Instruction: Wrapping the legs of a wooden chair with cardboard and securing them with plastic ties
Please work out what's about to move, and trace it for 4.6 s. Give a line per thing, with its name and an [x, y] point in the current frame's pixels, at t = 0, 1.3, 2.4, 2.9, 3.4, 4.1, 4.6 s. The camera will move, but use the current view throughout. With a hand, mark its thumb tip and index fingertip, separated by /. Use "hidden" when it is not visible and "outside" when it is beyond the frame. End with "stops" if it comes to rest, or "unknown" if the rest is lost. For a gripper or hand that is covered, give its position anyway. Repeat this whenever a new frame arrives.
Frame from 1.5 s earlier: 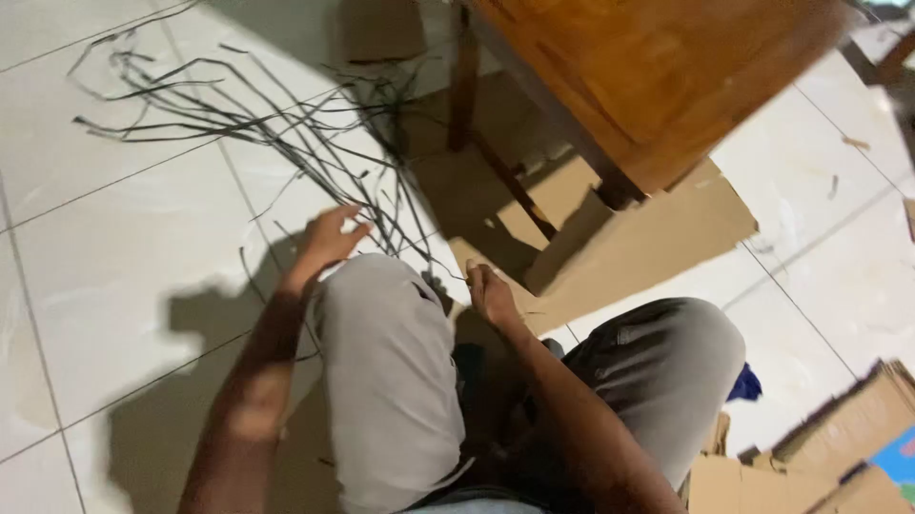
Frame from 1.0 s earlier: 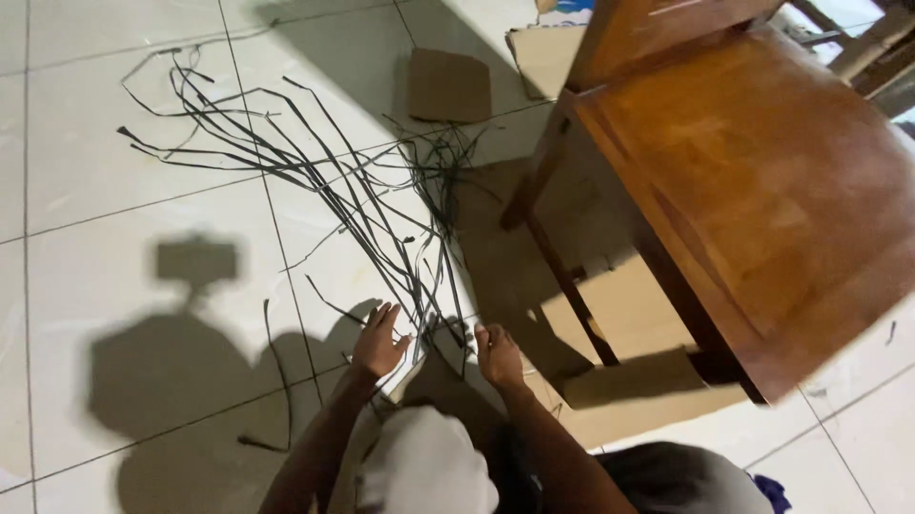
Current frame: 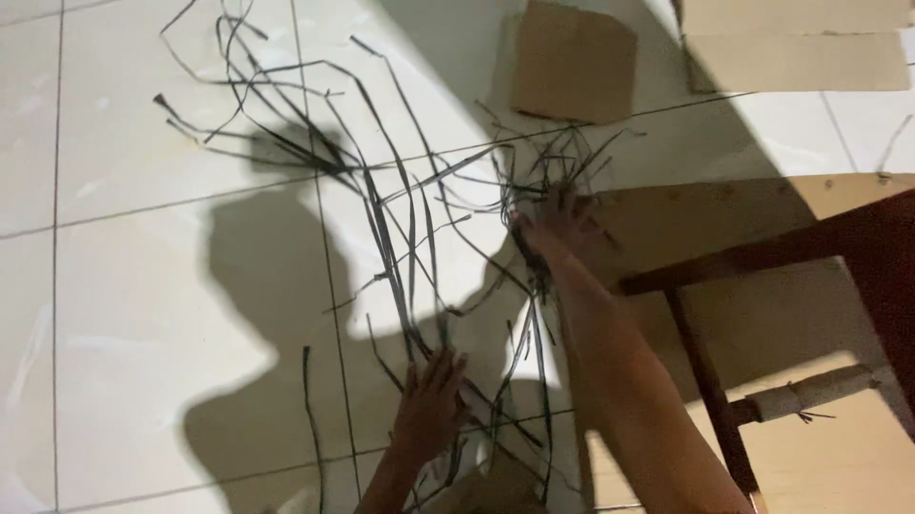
bunch of long black plastic straps: [379, 214] outside stops
tangle of short black plastic ties: [546, 193] outside stops
single black plastic tie: hidden hidden [472, 420] outside outside outside outside
left hand: [476, 405]/[463, 357] [433, 443]/[446, 434] [482, 435]/[471, 408] outside outside outside/[859, 509] outside/[878, 509]
right hand: [517, 212]/[525, 229] [525, 478]/[530, 444] [560, 498]/[552, 477] outside outside outside outside

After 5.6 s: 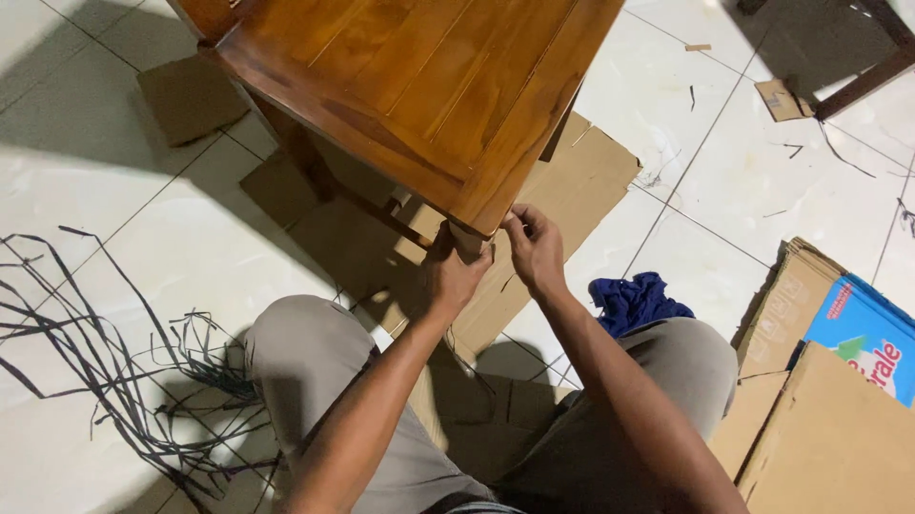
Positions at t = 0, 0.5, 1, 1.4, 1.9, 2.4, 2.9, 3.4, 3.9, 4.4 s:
single black plastic tie: [497, 233] [478, 245] [462, 245] [455, 251] [459, 251] [461, 255] [477, 258] stops
folded brown cardboard strip: [467, 244] [467, 238] [466, 258] [468, 265] [467, 267] [467, 258] [466, 247] stops
left hand: [488, 253]/[460, 229] [484, 251]/[462, 219] [429, 225]/[430, 213] [439, 196]/[438, 202] [435, 233]/[427, 223] [446, 256]/[451, 266] [459, 259]/[461, 262] [471, 262]/[469, 261] [475, 262]/[472, 259] [483, 266]/[476, 266]
right hand: [504, 216]/[499, 218] [468, 247]/[488, 225] [463, 251]/[479, 218] [461, 252]/[476, 218] [462, 249]/[483, 206] [459, 251]/[481, 223] [497, 257]/[503, 220] [500, 239]/[499, 231] [487, 250]/[485, 257] [483, 273]/[478, 279]

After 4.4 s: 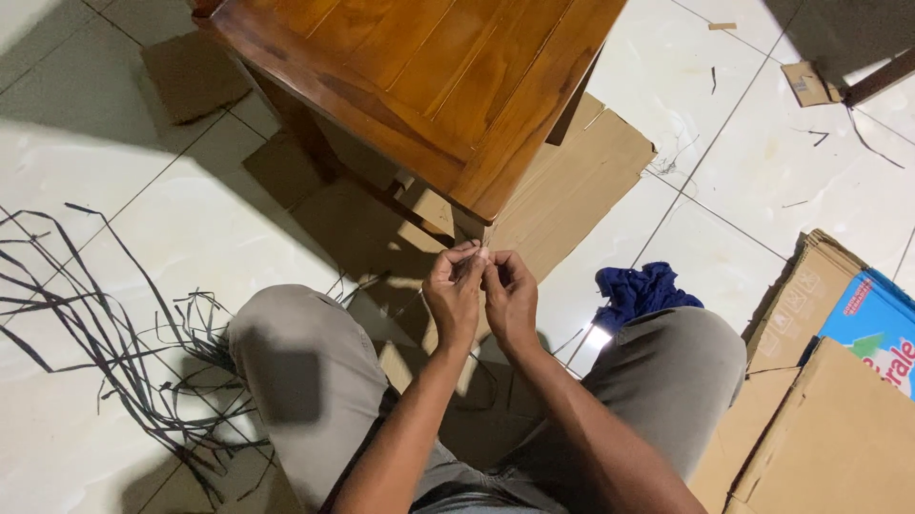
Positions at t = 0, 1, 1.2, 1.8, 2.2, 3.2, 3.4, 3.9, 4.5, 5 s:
left hand: [486, 253]/[479, 253] [478, 257]/[479, 248] [477, 258]/[478, 247] [475, 268]/[479, 256] [470, 260]/[467, 251] [471, 252]/[467, 248] [471, 252]/[466, 248] [466, 242]/[467, 246] stops
right hand: [485, 260]/[481, 266] [477, 283]/[475, 278] [491, 252]/[488, 251] [476, 246]/[481, 261] [474, 251]/[476, 255] [484, 256]/[478, 247] stops

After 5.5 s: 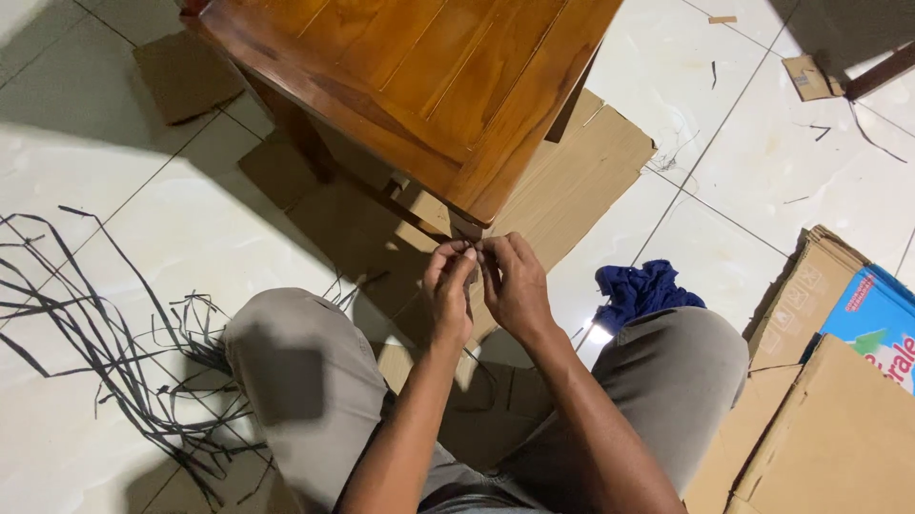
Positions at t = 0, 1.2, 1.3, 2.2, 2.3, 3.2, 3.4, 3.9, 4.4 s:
left hand: [472, 254]/[467, 248] [470, 245]/[471, 250] [473, 246]/[474, 251] [461, 238]/[466, 243] [460, 239]/[465, 243] [460, 242]/[465, 245] [460, 242]/[464, 248] [460, 245]/[463, 253] [448, 239]/[450, 242]
right hand: [481, 257]/[481, 251] [499, 234]/[499, 235] [498, 232]/[501, 233] [496, 251]/[500, 255] [494, 251]/[499, 255] [494, 234]/[496, 238] [487, 239]/[488, 241] stops

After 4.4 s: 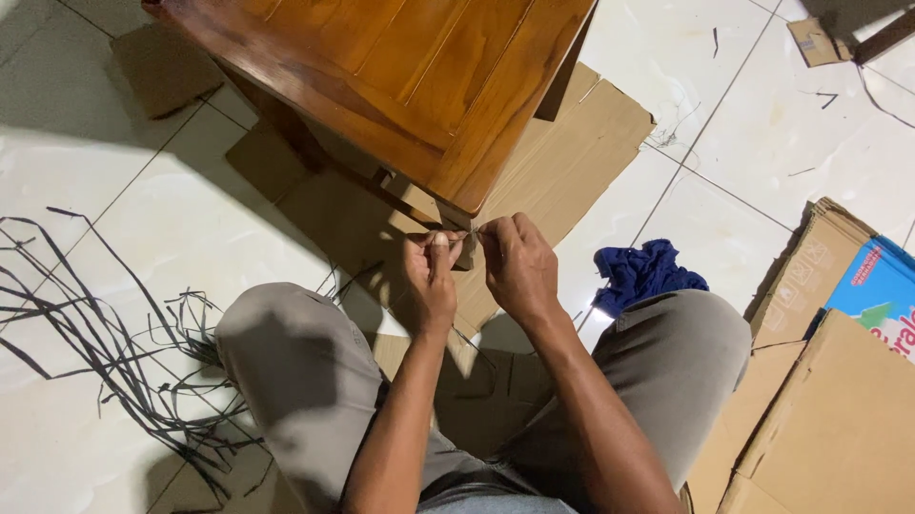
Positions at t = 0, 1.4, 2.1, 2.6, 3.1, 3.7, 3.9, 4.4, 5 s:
left hand: [441, 235]/[443, 237] [458, 246]/[460, 250] [456, 239]/[455, 238] [467, 239]/[468, 236] [463, 242]/[462, 238] [462, 240]/[460, 237] [464, 241]/[464, 240] [462, 240]/[470, 240] [449, 245]/[473, 240]
right hand: [484, 236]/[488, 238] [468, 237]/[468, 233] [471, 237]/[467, 233] [474, 238]/[467, 231] [476, 241]/[472, 233] [473, 239]/[474, 232] [474, 240]/[473, 233] stops

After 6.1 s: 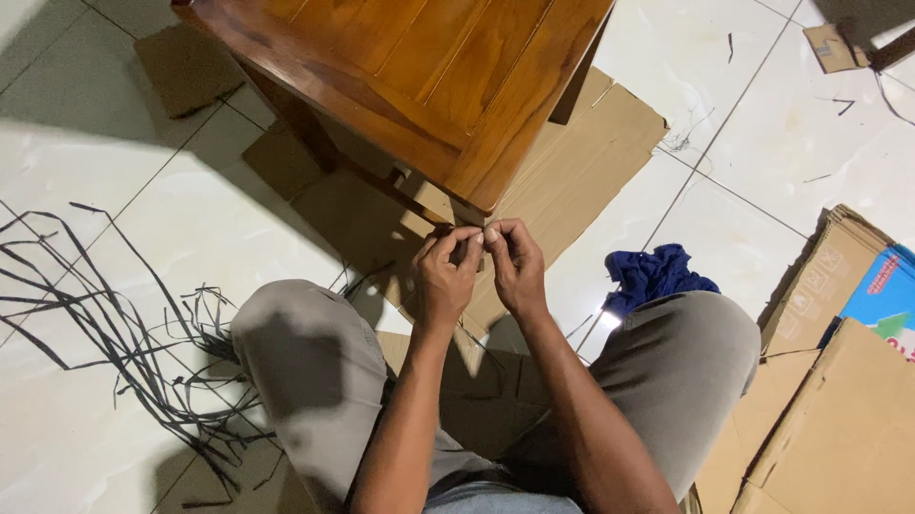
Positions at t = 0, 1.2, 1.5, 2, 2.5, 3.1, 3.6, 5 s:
single black plastic tie: [485, 228] [489, 233] [485, 239] [482, 239] [480, 241] [473, 242] [466, 223] [466, 223]
left hand: [478, 238]/[476, 235] [470, 240]/[469, 239] [473, 238]/[472, 237] [473, 235]/[473, 241] [475, 233]/[469, 238] [479, 249]/[475, 248] [456, 258]/[454, 258] [437, 293]/[437, 282]
right hand: [489, 232]/[483, 237] [510, 227]/[519, 224] [491, 246]/[495, 239] [486, 251]/[485, 255] [489, 256]/[487, 266] [480, 265]/[479, 269] [479, 297]/[489, 292] [458, 295]/[451, 291]

